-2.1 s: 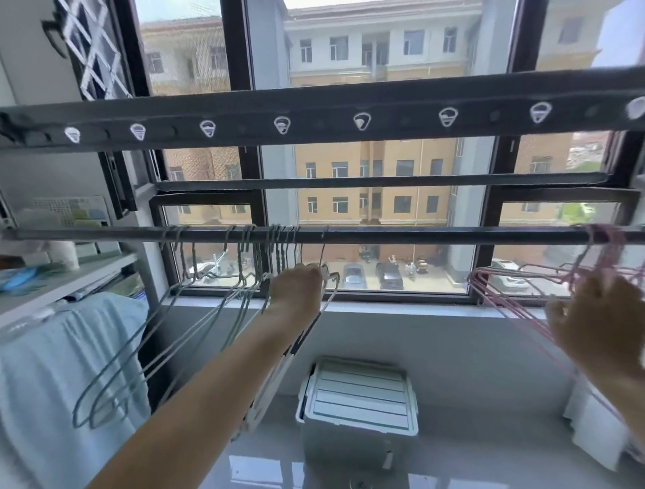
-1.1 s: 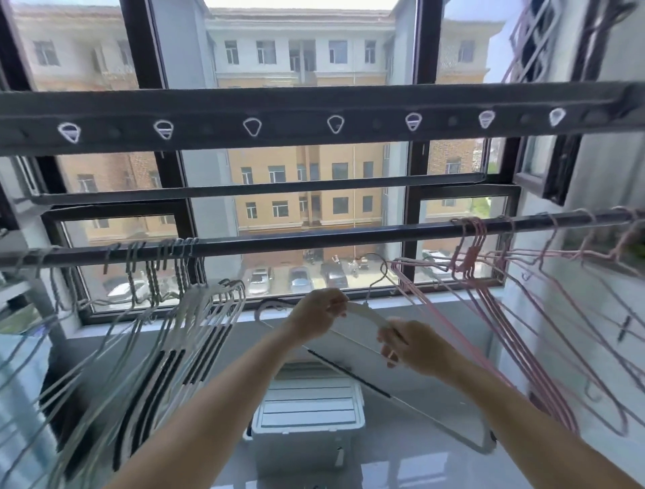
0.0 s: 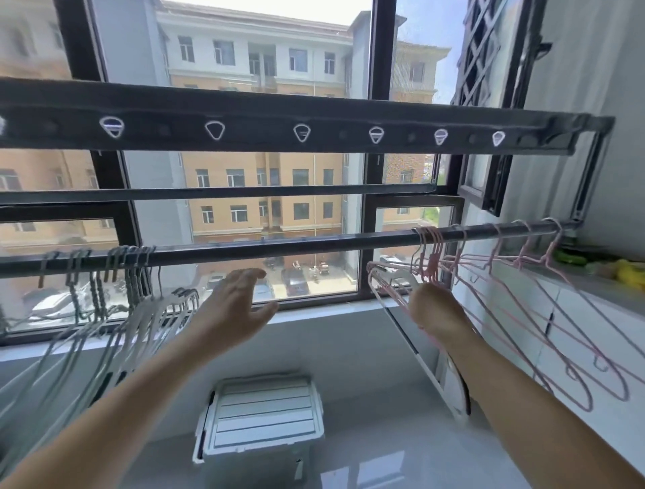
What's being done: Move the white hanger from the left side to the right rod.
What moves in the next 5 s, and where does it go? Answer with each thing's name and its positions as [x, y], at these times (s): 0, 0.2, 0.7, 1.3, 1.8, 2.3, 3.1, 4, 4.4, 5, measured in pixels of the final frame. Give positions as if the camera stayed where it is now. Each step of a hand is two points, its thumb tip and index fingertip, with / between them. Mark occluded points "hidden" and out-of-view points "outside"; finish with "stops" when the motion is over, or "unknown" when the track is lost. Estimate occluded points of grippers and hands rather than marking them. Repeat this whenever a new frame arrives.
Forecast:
white hanger with black grips: [423, 328] [411, 338] [411, 320] stops
white hanger with black grips: [156, 338] [156, 338] [97, 383] [112, 368] [195, 355] [334, 355] [398, 326] [390, 323] stops
white hanger with black grips: hidden hidden hidden hidden hidden [123, 350] [123, 350] [104, 362] [180, 339] [325, 352]
left hand: [277, 301]/[265, 268] [216, 311]/[195, 292] [108, 334]/[116, 300] [124, 334]/[129, 297] [203, 314]/[222, 307] [295, 313]/[299, 296] [237, 314]/[231, 281] [122, 347]/[127, 307] [197, 311]/[213, 285] [283, 301]/[286, 282]
right hand: [423, 305]/[423, 310] [408, 291]/[410, 290] [300, 319]/[318, 316] [302, 333]/[317, 325] [306, 348]/[322, 339] [330, 313]/[333, 331] [383, 286]/[385, 299] [297, 310]/[320, 303] [293, 325]/[312, 311] [317, 305]/[321, 323]

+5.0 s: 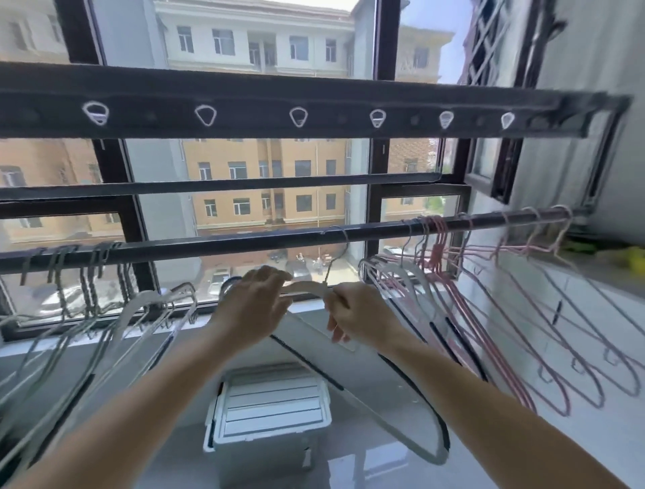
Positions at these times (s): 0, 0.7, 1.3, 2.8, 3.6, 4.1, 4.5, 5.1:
white hanger with black grips: [338, 343] [400, 320] [418, 316] [418, 316] [418, 316] hidden hidden hidden
white hanger with black grips: [121, 348] [121, 348] [130, 357] [256, 357] [402, 315] [392, 319] [397, 311] [397, 311]
green wire hanger: hidden hidden hidden hidden hidden hidden [115, 380] [162, 351]
left hand: [291, 293]/[293, 273] [279, 301]/[273, 272] [184, 320]/[170, 295] [277, 309]/[275, 310] [287, 296]/[283, 266] [225, 311]/[220, 288] [112, 344]/[117, 304] [170, 285]/[186, 276]
right hand: [326, 296]/[331, 314] [394, 277]/[393, 291] [387, 277]/[409, 268] [309, 329]/[317, 330] [399, 264]/[398, 282] [387, 281]/[389, 288] [352, 296]/[360, 281] [326, 311]/[332, 298]

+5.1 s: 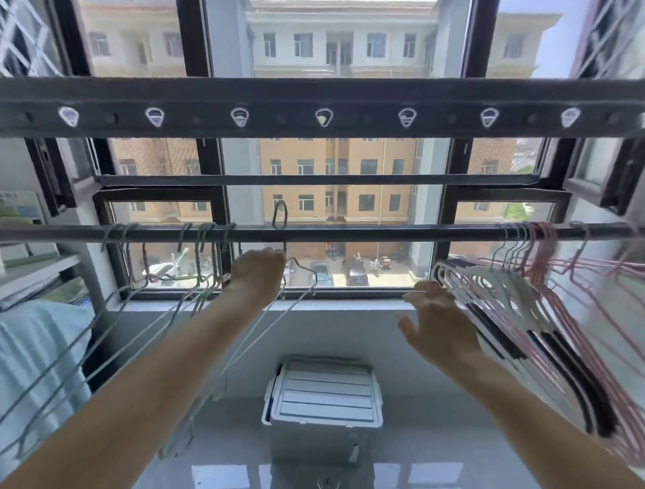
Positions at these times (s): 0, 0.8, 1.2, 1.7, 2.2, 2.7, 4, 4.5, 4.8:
green wire hanger: [252, 323] [353, 381] [393, 364] [446, 330] [490, 333] [478, 319] stops
green wire hanger: hidden hidden hidden hidden [206, 326] [203, 332] [292, 294] [339, 358] [368, 356]
left hand: [261, 267]/[274, 260] [342, 358]/[352, 346] [374, 313]/[373, 314] [352, 301]/[355, 277] [297, 290]/[292, 269] [224, 312]/[221, 287] [300, 267]/[290, 279] [309, 324]/[303, 335] [303, 319]/[307, 303]
right hand: [401, 309]/[407, 297] [376, 371]/[385, 349] [400, 320]/[398, 337] [436, 260]/[433, 274] [475, 277]/[478, 298] [427, 288]/[446, 297] [360, 303]/[377, 277] [391, 342]/[392, 342] [419, 351]/[421, 363]

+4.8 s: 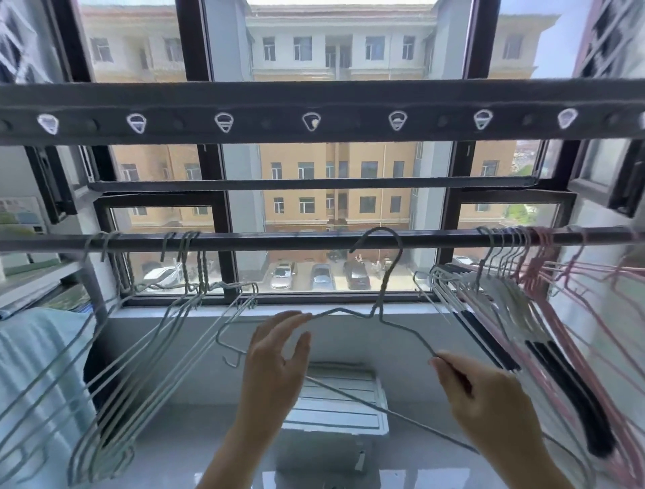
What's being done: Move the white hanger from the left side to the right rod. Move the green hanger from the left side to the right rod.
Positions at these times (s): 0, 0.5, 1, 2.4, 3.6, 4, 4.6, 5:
green wire hanger: [378, 368] [457, 325] [467, 325] stops
green wire hanger: hidden hidden hidden [186, 339] [334, 358] [357, 337] [419, 320] [437, 327]
left hand: [310, 332]/[314, 314] [328, 335]/[322, 306] [300, 336]/[290, 304] [200, 296]/[199, 299] [352, 344]/[350, 345] [355, 306]/[364, 299] [386, 295]/[390, 274] [363, 286]/[370, 274]
right hand: [432, 364]/[434, 377] [488, 325]/[489, 336] [475, 348]/[509, 334] [297, 334]/[303, 317] [382, 360]/[374, 370] [373, 353]/[365, 356] [423, 298]/[415, 306] [429, 305]/[437, 315]

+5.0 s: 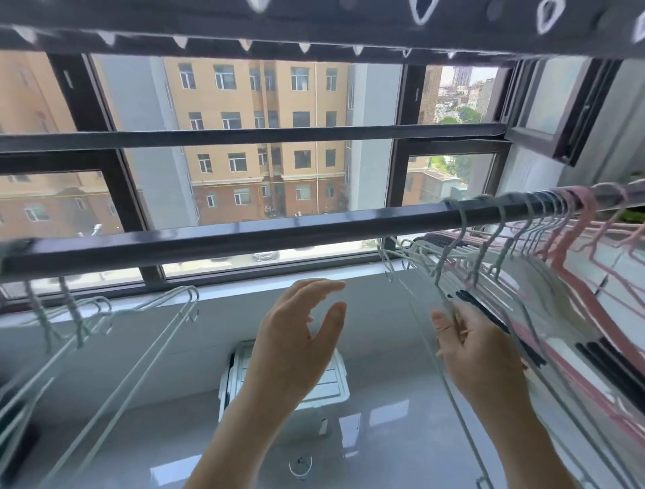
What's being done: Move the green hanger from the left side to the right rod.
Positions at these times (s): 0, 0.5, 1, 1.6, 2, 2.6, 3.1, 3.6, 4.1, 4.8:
green wire hanger: [443, 338] [417, 326] [417, 326] [417, 326] [417, 326] [417, 326] [417, 326] [417, 326] hidden hidden
green wire hanger: hidden [36, 390] outside [196, 384] [250, 384] [364, 391] [389, 337] [398, 341] [393, 331] [393, 331]
left hand: [346, 301]/[353, 279] [97, 329]/[75, 315] [8, 368]/[14, 348] [192, 345]/[211, 345] [255, 412]/[273, 387] [336, 317]/[349, 319] [344, 262]/[361, 254] [341, 279]/[339, 250] [106, 334]/[104, 318] [48, 308]/[62, 294]
right hand: [431, 308]/[435, 314] [347, 328]/[357, 283] [277, 358]/[285, 312] [297, 413]/[310, 359] [335, 407]/[375, 330] [379, 357]/[372, 363] [398, 301]/[384, 298] [400, 300]/[392, 292] [328, 306]/[349, 270] [281, 333]/[287, 292]

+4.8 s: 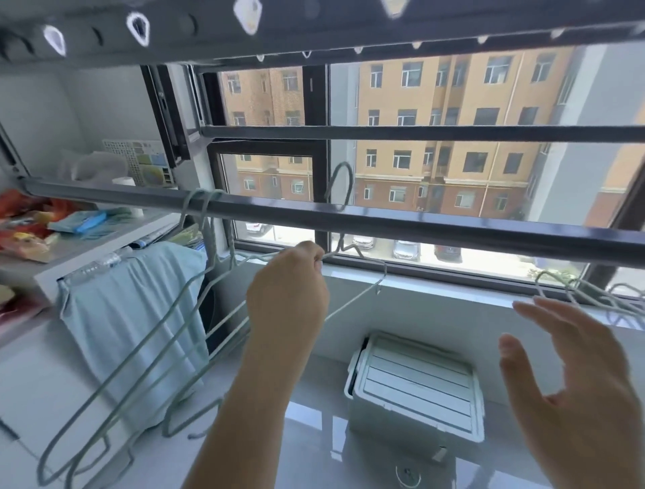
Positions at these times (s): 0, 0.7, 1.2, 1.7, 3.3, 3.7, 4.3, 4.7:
green wire hanger: [292, 308] [387, 357] [426, 372] [539, 388] [572, 395] stops
green wire hanger: [197, 328] [197, 328] [197, 328] [197, 328] [197, 328] [239, 346] [298, 370] [334, 386]
left hand: [313, 252]/[319, 245] [394, 311]/[394, 301] [417, 300]/[422, 301] [525, 305]/[533, 274] unknown
right hand: [510, 338]/[512, 300] [459, 372]/[471, 330] [461, 386]/[461, 405] [577, 398]/[553, 421] unknown

